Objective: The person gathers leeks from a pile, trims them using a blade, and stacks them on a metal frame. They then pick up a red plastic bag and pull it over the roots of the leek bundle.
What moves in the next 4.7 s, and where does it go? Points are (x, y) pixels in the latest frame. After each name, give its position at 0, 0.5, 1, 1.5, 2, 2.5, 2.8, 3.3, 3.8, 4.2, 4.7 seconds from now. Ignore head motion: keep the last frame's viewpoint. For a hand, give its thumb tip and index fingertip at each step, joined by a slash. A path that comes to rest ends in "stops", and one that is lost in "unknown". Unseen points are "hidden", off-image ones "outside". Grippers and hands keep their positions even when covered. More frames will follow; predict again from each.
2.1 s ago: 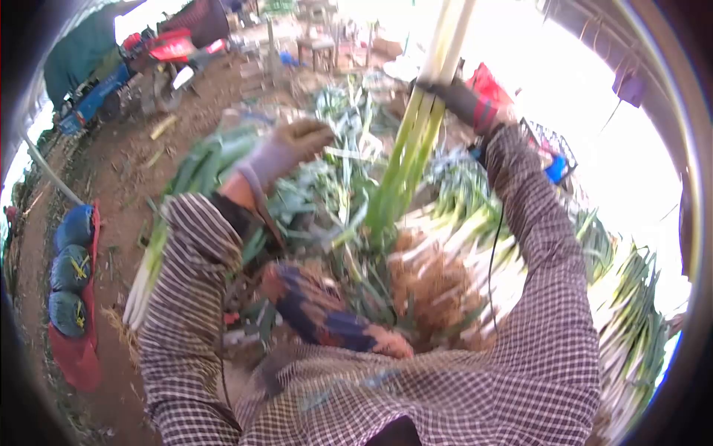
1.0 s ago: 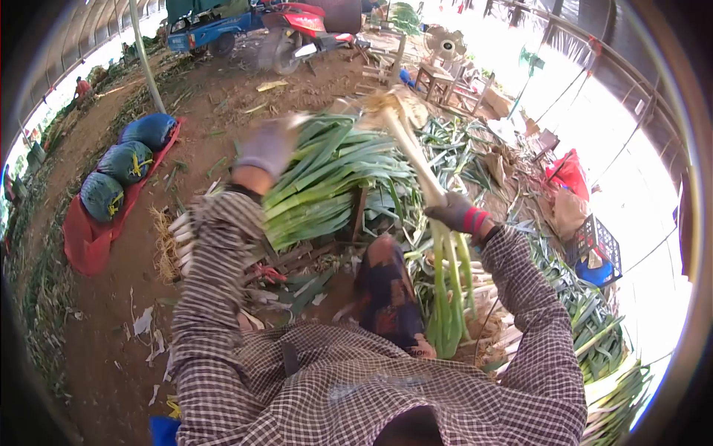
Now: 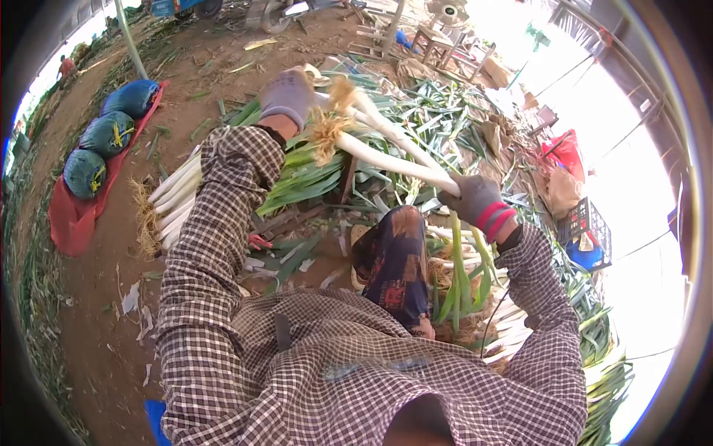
bunch of leeks: (448, 185) (508, 175) (439, 190) (430, 168) (388, 60) (250, 166) (245, 173) (257, 165) (249, 169) stops
left hand: (307, 79)/(301, 81) (350, 205)/(342, 182) (488, 109)/(487, 102) (417, 85)/(408, 87) (224, 163)/(221, 166) (214, 190)/(209, 194) (211, 190)/(211, 196) (188, 202)/(187, 194) (187, 202)/(185, 192) (187, 201)/(180, 188) (182, 204)/(176, 191)
right hand: (442, 199)/(446, 187) (500, 168)/(496, 167) (458, 177)/(418, 191) (404, 203)/(406, 181) (375, 75)/(369, 55) (232, 172)/(226, 160) (222, 173)/(218, 169) (247, 162)/(248, 145) (277, 136)/(272, 123) (276, 140)/(277, 123) (238, 157)/(233, 139)

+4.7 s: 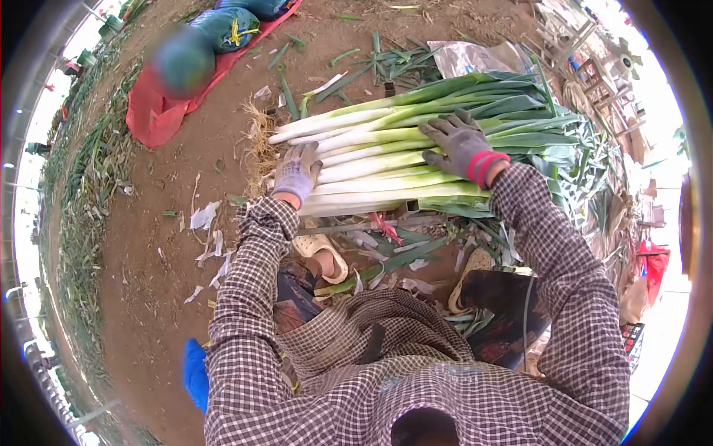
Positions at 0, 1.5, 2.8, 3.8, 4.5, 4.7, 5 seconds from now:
thick leek: hidden hidden (546, 441) (555, 425) (550, 406) (547, 406) (555, 404)
left hand: (318, 162)/(314, 142) (425, 146)/(408, 117) (428, 134)/(426, 114) (498, 185)/(510, 170) (565, 315)/(572, 312) (570, 325)/(579, 322) (575, 336)/(583, 334)
right hand: (425, 152)/(423, 120) (476, 152)/(483, 117) (545, 422)/(544, 431) (554, 413)/(554, 411) (544, 402)/(544, 404) (546, 402)/(541, 406) (561, 405)/(554, 407)

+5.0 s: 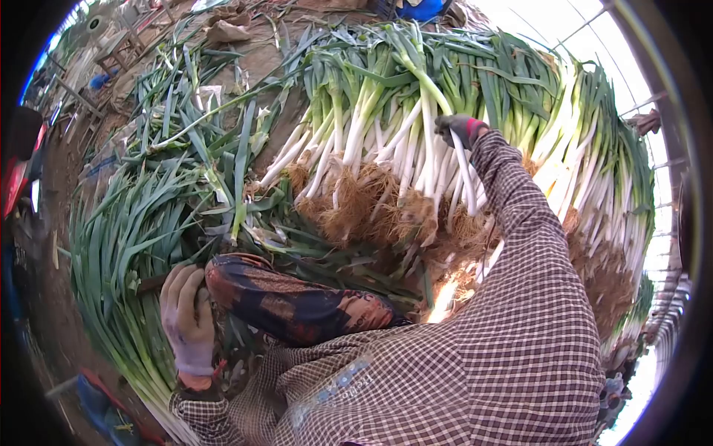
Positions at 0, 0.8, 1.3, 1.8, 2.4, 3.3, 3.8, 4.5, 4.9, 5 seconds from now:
thick leek: (430, 128) (361, 119) (392, 114) (374, 111) (401, 114) (372, 121) (332, 118) (248, 184) (211, 105) (203, 78)
slender curved leek: hidden hidden hidden hidden hidden hidden hidden (227, 194) (185, 116) (176, 79)
left hand: (204, 291)/(200, 270) (315, 257)/(314, 240) (319, 262)/(319, 249) (318, 257)/(317, 245) (315, 269)/(314, 261) (310, 274)/(296, 251) (309, 271)/(306, 257) (208, 220)/(219, 212) (158, 302)/(157, 301) (166, 312)/(141, 305)
right hand: (434, 117)/(436, 127) (365, 136)/(352, 133) (385, 118)/(372, 119) (369, 128)/(359, 130) (400, 140)/(391, 141) (371, 137)/(357, 120) (324, 140)/(316, 120) (245, 199)/(234, 186) (187, 147)/(204, 118) (156, 119)/(178, 82)

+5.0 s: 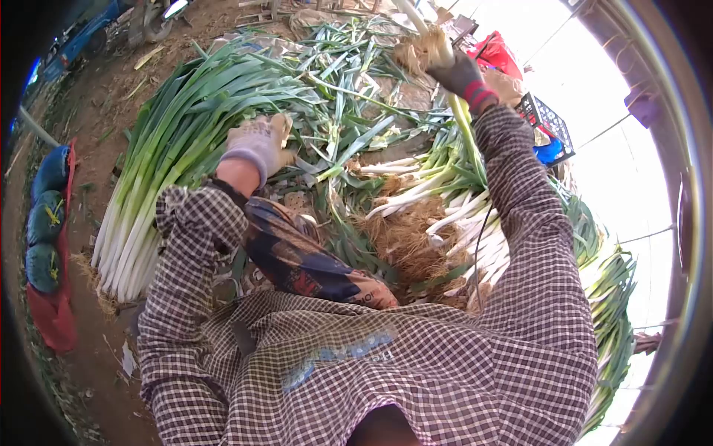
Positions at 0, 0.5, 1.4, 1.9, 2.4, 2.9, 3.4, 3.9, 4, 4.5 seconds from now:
thick leek: (451, 76) (324, 43) (213, 92) (163, 119) (137, 37) (100, 226) (103, 240) (84, 276) stops
slender curved leek: (443, 61) (317, 61) (212, 108) (188, 132) (164, 252) (142, 284) (116, 273) (122, 284) stops
left hand: (298, 143)/(280, 121) (350, 21)/(341, 21) (196, 44)/(206, 41) (157, 62)/(150, 72) (121, 260)/(127, 258) (125, 276)/(128, 269) (92, 270)/(96, 263) (110, 274)/(110, 270) (111, 273)/(110, 269) (106, 268)/(107, 266)
right hand: (420, 63)/(436, 62) outside (298, 89)/(268, 134) (233, 148)/(233, 122) (199, 19)/(182, 1) (149, 179)/(130, 173) (148, 196)/(127, 196) (100, 256)/(104, 246) (103, 272)/(105, 260) (81, 283)/(86, 282)

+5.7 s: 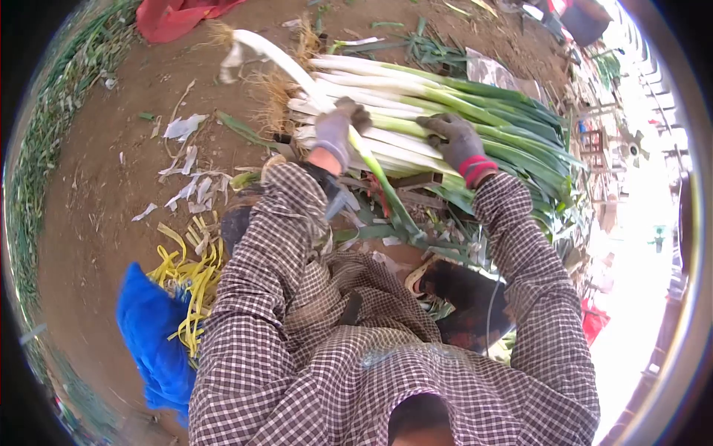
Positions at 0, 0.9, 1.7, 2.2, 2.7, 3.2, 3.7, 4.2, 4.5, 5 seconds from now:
thick leek: (401, 126) (424, 134) stops
slender curved leek: (345, 128) (332, 123) (425, 110) (442, 90) (415, 111) (430, 121) stops
left hand: (353, 103)/(353, 101) (346, 99)/(348, 99) (348, 38)/(382, 50) (411, 136)/(418, 121) (369, 87)/(366, 81) (364, 109)/(362, 96) (345, 102)/(338, 83) (347, 99)/(337, 79) (394, 115)/(384, 98) (394, 113)/(385, 97)
right hand: (431, 139)/(421, 123) (485, 169)/(487, 143) (486, 194)/(494, 163) (516, 121)/(509, 98) (494, 139)/(482, 117) (467, 150)/(471, 117) (467, 155)/(473, 123) (467, 151)/(472, 122) (466, 158)/(473, 129) (493, 172)/(508, 129)

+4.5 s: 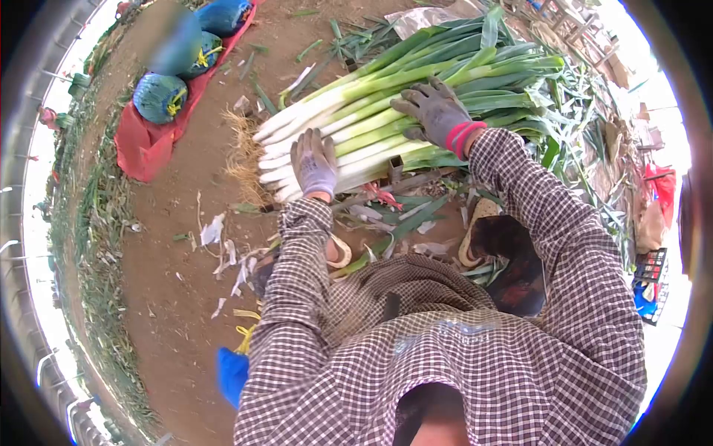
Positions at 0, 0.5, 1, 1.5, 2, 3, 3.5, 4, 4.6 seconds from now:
slender curved leek: (373, 111) (373, 111) (373, 111) (366, 94) (364, 103) (362, 92) hidden hidden hidden
left hand: (329, 138)/(315, 129) (328, 136)/(316, 128) (324, 137)/(314, 128) (338, 113)/(324, 103) (312, 128)/(310, 120) (308, 126)/(299, 115) (297, 136)/(296, 121) (286, 121)/(281, 107) (444, 164)/(436, 141)
right hand: (406, 130)/(394, 99) (440, 122)/(427, 73) (357, 100)/(343, 88) (400, 85)/(386, 75) (399, 92)/(384, 85) (373, 86)/(379, 77) (368, 89)/(374, 88) (574, 262)/(572, 263) (572, 271)/(571, 265)

